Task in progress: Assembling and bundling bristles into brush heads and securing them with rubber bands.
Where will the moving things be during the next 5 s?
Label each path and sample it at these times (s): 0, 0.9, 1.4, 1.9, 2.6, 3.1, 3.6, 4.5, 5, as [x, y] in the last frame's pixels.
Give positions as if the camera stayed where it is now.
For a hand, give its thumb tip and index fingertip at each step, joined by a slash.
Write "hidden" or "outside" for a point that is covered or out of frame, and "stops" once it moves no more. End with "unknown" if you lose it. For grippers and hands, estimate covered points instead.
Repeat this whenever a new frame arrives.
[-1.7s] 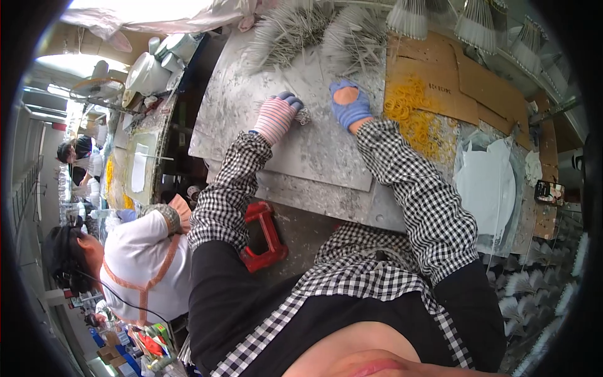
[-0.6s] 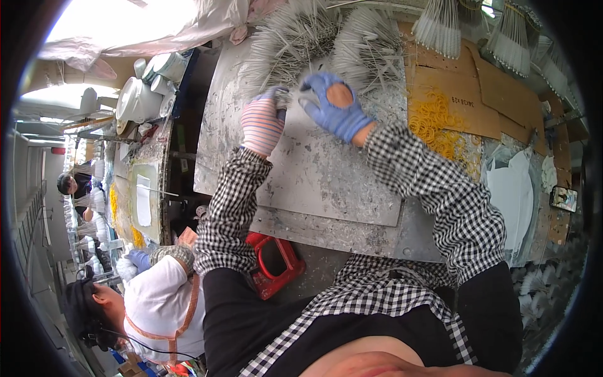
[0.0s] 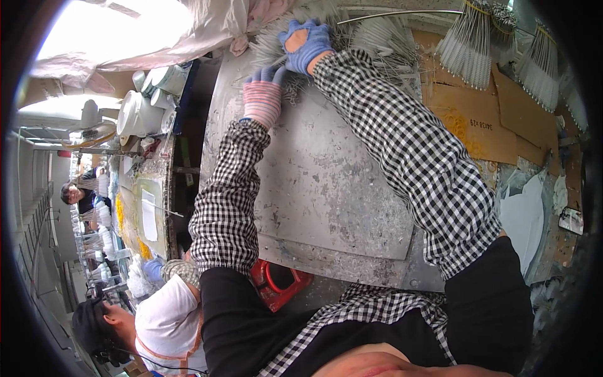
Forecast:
bundle of grey metal-tipped bristles: [286, 89] [293, 117] [293, 107] [304, 154] [326, 212] [340, 186] [348, 155] [426, 316] [417, 323]
small clump of loose grey bristles: hidden hidden hidden [291, 118] [322, 116] [331, 126] stops
left hand: [274, 89]/[282, 69] [293, 122]/[305, 99] [290, 122]/[286, 88] [306, 177]/[302, 144] [320, 231]/[338, 194] [326, 189]/[345, 155] [366, 181]/[364, 138] [431, 314]/[456, 281] [414, 323]/[443, 302]
right hand: [290, 59]/[290, 35] [310, 68]/[305, 46] [307, 66]/[306, 44] [279, 88]/[274, 76] [333, 140]/[323, 135] [384, 209]/[386, 208] [433, 222]/[431, 206] [453, 273]/[447, 258] [440, 299]/[435, 281]

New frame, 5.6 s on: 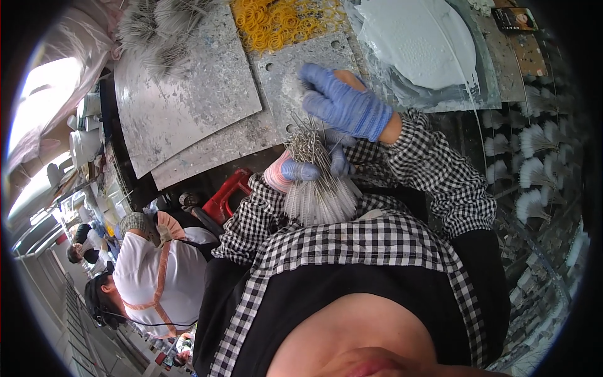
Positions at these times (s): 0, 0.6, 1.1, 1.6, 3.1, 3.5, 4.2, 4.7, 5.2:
bundle of grey metal-tipped bristles: [316, 176] [304, 179] [331, 173] [346, 212] [282, 118] [287, 119] [305, 149] [316, 140] [308, 145]
left hand: [314, 177]/[353, 140] [299, 170]/[306, 151] [348, 174]/[355, 143] [322, 210]/[335, 164] [298, 149]/[287, 92] [303, 140]/[301, 99] [308, 175]/[310, 147] [319, 172]/[317, 156] [320, 180]/[320, 163]
right hand: [302, 103]/[300, 81] [353, 138]/[338, 128] [299, 102]/[283, 85] [305, 188]/[299, 180] [293, 143]/[283, 83] [297, 142]/[289, 82] [314, 188]/[318, 131] [321, 178]/[319, 161] [326, 168]/[331, 136]

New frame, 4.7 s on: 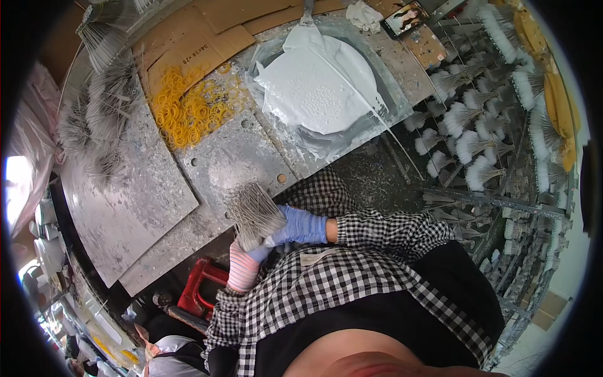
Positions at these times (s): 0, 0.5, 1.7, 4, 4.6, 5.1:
bundle of grey metal-tipped bristles: [254, 215] [249, 223] [266, 227] [256, 205] [270, 223] [270, 216]
left hand: [267, 243]/[261, 228] [270, 250]/[265, 235] [256, 250]/[246, 234] [252, 242]/[255, 230] [270, 234]/[289, 224] [308, 257]/[282, 221]
right hand: [271, 247]/[264, 232] [272, 237]/[266, 208] [298, 238]/[286, 220] [270, 243]/[262, 217] [280, 260]/[268, 215] [287, 262]/[268, 227]

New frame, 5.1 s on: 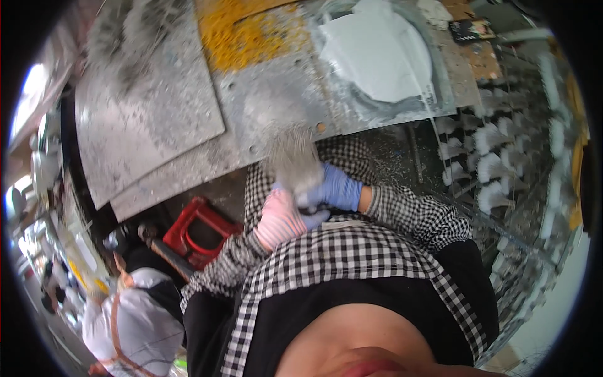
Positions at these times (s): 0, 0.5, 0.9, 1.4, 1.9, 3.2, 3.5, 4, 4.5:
bundle of grey metal-tipped bristles: [296, 162] [316, 178] [285, 94] [267, 96] [268, 111] [299, 90] [293, 107] [301, 105] [295, 110]
left hand: [322, 215]/[307, 171] [339, 209]/[320, 127] [302, 99]/[285, 66] [291, 90]/[274, 68] [296, 64]/[274, 36] [304, 110]/[273, 69] [296, 141]/[280, 86] [309, 143]/[285, 91] [302, 147]/[270, 95]
right hand: [300, 214]/[289, 173] [315, 225]/[290, 184] [275, 128]/[276, 85] [259, 78]/[231, 4] [214, 152]/[196, 112] [291, 131]/[286, 103] unknown

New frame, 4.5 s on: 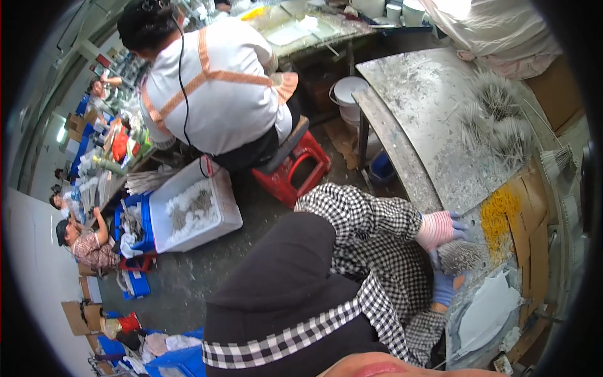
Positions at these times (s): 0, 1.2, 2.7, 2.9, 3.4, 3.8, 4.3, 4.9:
bundle of grey metal-tipped bristles: [459, 257] [438, 277] [419, 283] [423, 283] [424, 288] [429, 309] [467, 267] hidden
left hand: [432, 267]/[467, 238] [422, 290]/[439, 268] [401, 291]/[404, 293] [387, 312]/[412, 277] [385, 315]/[420, 284] [432, 331]/[469, 309] [473, 280]/[496, 265] [472, 308]/[489, 297]

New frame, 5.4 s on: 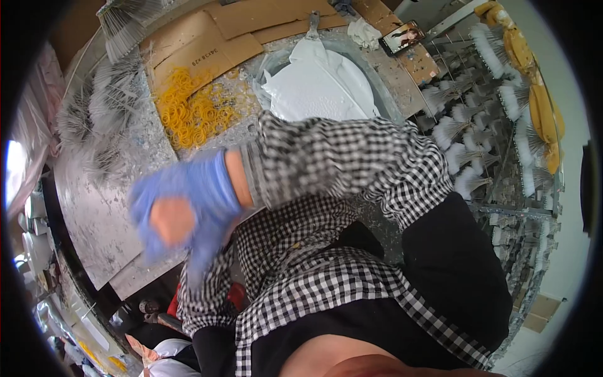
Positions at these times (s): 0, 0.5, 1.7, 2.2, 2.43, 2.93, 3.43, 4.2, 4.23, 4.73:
bundle of grey metal-tipped bristles: hidden hidden [235, 237] [233, 251] [223, 201] [217, 236] [254, 257] [238, 181] [235, 177] hidden
left hand: [267, 242]/[243, 225] [220, 236]/[193, 223] [248, 237]/[214, 177] [256, 224]/[217, 195] [245, 189]/[202, 162] [248, 222]/[220, 204] [291, 291]/[251, 188] [246, 167]/[229, 157] [249, 169]/[228, 157] [260, 177]/[245, 161]
right hand: [197, 261]/[171, 235] [202, 288]/[150, 258] [259, 272]/[219, 223] [253, 248]/[211, 190] [232, 221]/[219, 169] [238, 251]/[213, 170] [285, 276]/[237, 248] [231, 190]/[228, 149] [230, 192]/[227, 150] [177, 247]/[137, 210]

